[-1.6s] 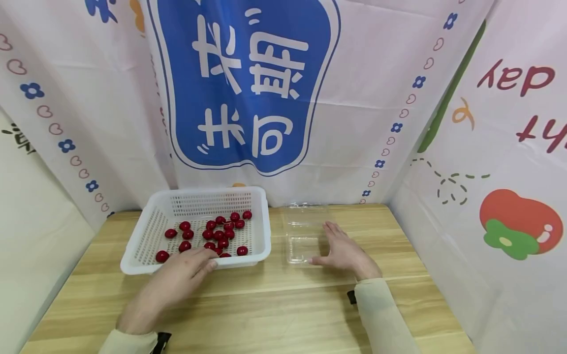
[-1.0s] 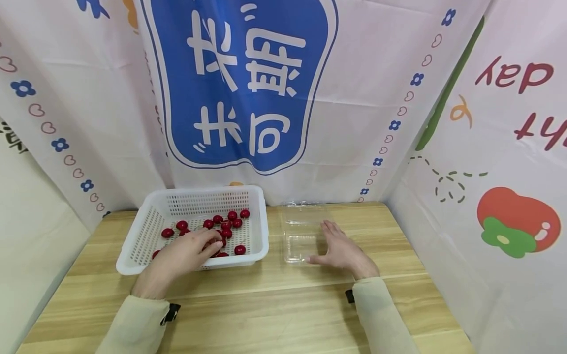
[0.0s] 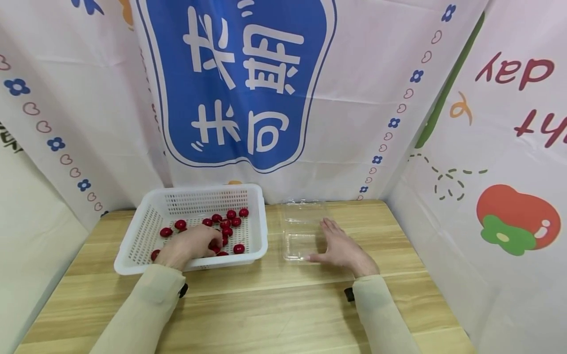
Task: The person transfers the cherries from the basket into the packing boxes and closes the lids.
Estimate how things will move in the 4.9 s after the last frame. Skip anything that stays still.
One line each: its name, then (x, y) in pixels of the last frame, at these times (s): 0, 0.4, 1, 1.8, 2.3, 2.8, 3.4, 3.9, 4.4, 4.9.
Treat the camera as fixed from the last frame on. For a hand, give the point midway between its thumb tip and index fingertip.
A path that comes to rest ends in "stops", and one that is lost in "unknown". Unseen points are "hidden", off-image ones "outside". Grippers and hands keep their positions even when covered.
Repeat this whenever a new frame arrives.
red cherry: (214, 248) (215, 248) (215, 247) (223, 231) (249, 232) (274, 235) (294, 241) stops
left hand: (210, 253) (210, 252) (211, 250) (223, 234) (245, 232) (270, 236) (290, 242) (290, 248) (285, 238) (260, 225)

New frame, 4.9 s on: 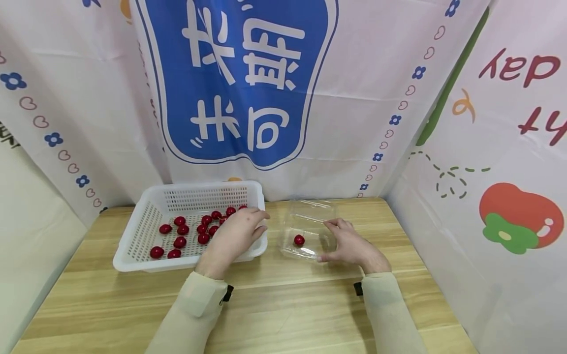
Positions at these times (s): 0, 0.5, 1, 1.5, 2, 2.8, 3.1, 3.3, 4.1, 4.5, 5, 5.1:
red cherry: (239, 246) (239, 246) (239, 246) (239, 246) (240, 243) (240, 236) (244, 230) (247, 228) (267, 229) (277, 233) (289, 239) (290, 240)
left hand: (260, 223) (243, 227) (239, 236) (236, 243) (234, 247) (237, 240) (241, 232) (244, 229) (263, 230) (273, 234) (286, 242) (287, 242)

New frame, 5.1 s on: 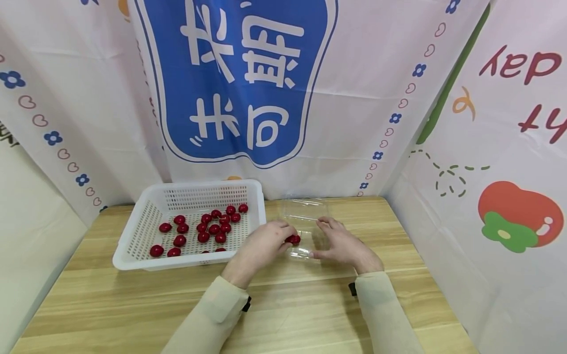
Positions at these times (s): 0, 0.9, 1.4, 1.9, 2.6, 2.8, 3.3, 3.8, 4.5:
red cherry: (290, 239) (291, 247) (313, 253) stops
left hand: (286, 241) (285, 242) (272, 232) (243, 224) (222, 231) (221, 233) (219, 233) (219, 243) (217, 248)

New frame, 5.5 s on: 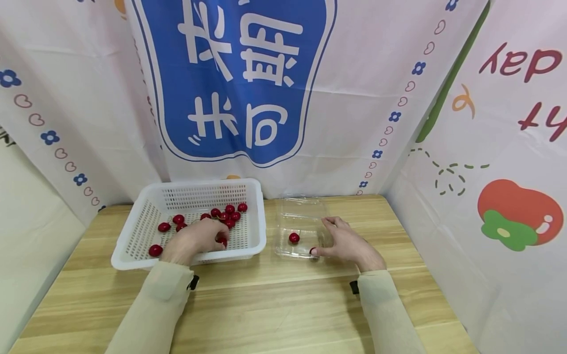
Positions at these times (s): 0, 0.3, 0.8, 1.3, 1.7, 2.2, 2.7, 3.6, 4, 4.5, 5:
red cherry: (222, 241) (227, 234) (238, 229) (254, 223) (264, 226) (275, 231) (287, 239) (294, 250) (290, 253) stops
left hand: (219, 246) (225, 239) (236, 229) (251, 224) (261, 226) (272, 231) (283, 238) (283, 244) (275, 234) (248, 229) (223, 233)

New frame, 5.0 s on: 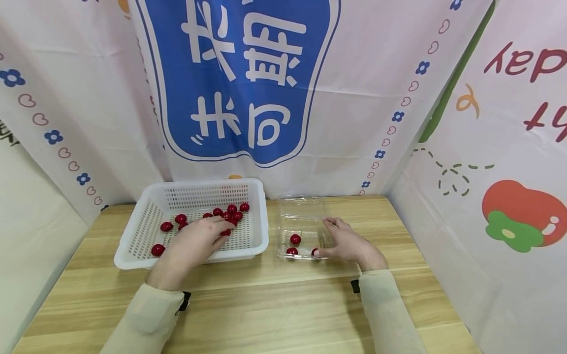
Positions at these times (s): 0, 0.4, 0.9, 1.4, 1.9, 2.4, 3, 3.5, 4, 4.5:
red cherry: (207, 251) (207, 251) (207, 251) (211, 248) (213, 245) (222, 233) (239, 230) (256, 229) (273, 232) (288, 238)
left hand: (225, 233) (208, 242) (204, 251) (206, 251) (210, 248) (218, 237) (235, 231) (250, 229) (268, 233) (283, 241)

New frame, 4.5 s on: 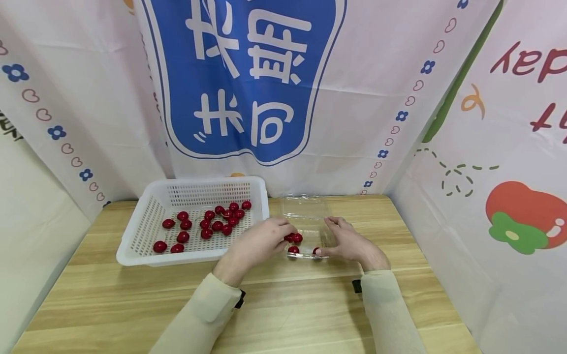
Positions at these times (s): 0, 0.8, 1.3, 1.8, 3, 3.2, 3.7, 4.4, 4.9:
red cherry: (290, 237) (304, 246) (307, 251) stops
red cherry: (177, 249) (177, 249) (177, 249) (177, 249) (177, 249) (177, 249) (177, 249) (178, 246) (182, 236)
left hand: (285, 240) (296, 246) (286, 236) (258, 227) (192, 225) (185, 229) (175, 241) (175, 249) (177, 243)

